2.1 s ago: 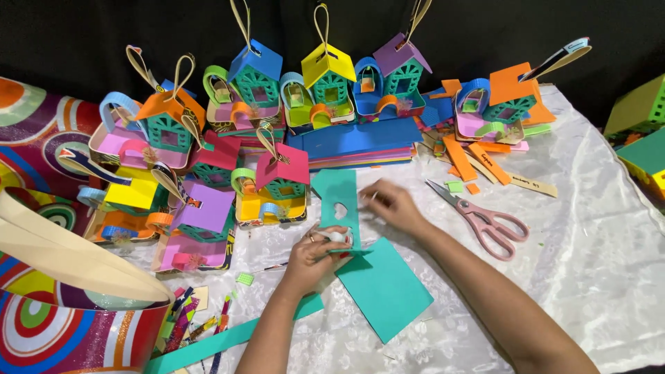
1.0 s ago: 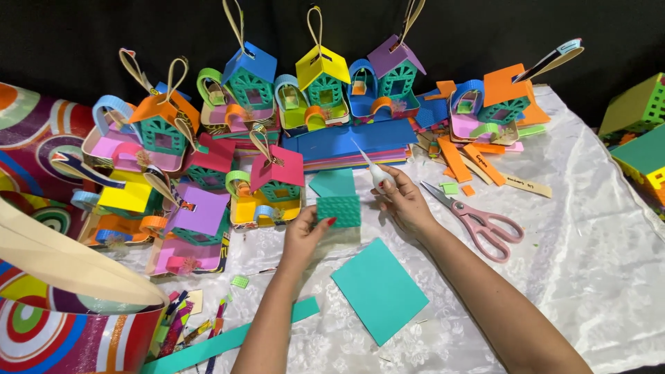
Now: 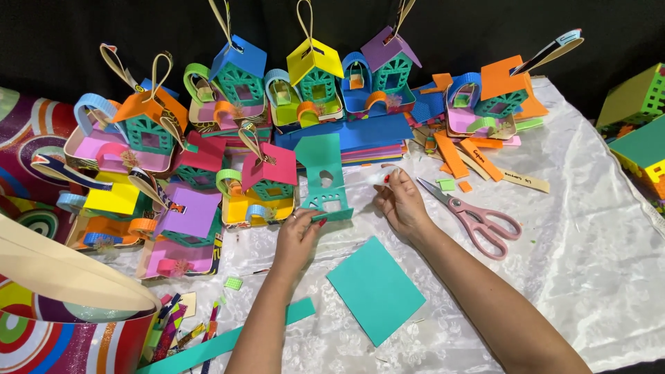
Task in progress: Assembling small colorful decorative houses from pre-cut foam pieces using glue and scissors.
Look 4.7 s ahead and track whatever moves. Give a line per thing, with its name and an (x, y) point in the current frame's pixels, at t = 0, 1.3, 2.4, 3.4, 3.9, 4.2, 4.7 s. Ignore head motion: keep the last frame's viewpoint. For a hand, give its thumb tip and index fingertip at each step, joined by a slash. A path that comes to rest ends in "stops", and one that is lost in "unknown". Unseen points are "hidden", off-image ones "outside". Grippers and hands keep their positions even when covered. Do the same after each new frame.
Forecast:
small white glue bottle: (382, 177) (371, 159) (364, 166) (360, 170) (360, 171) (360, 171) (372, 162)
left hand: (319, 225)/(323, 215) (316, 217)/(321, 204) stops
right hand: (394, 170)/(384, 166) (373, 157)/(380, 142) (362, 168)/(373, 149) (355, 175)/(365, 156) (355, 174)/(364, 155) (354, 175)/(363, 156) (370, 164)/(381, 146)

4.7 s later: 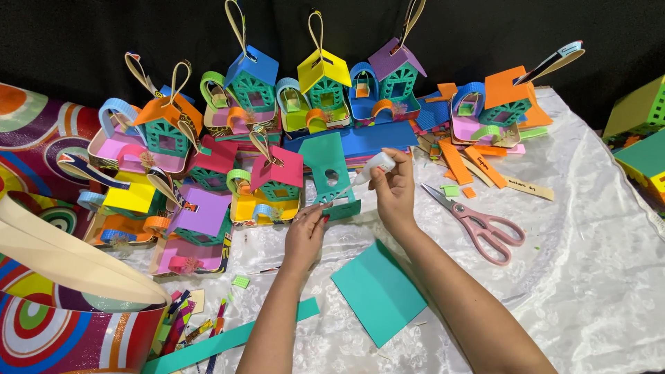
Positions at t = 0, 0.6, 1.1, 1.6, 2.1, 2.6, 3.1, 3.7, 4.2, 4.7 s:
small white glue bottle: (377, 165) (378, 167) (378, 165) (381, 165) (381, 164) (387, 161) (385, 163) (383, 174) (390, 171) (391, 165)
right hand: (376, 168)/(386, 150) (376, 167)/(387, 150) (376, 167)/(388, 150) (379, 166)/(390, 150) (380, 165)/(391, 149) (387, 161)/(397, 146) (385, 163)/(395, 146) (393, 167)/(395, 166) (396, 165)/(398, 164) (394, 162)/(403, 151)

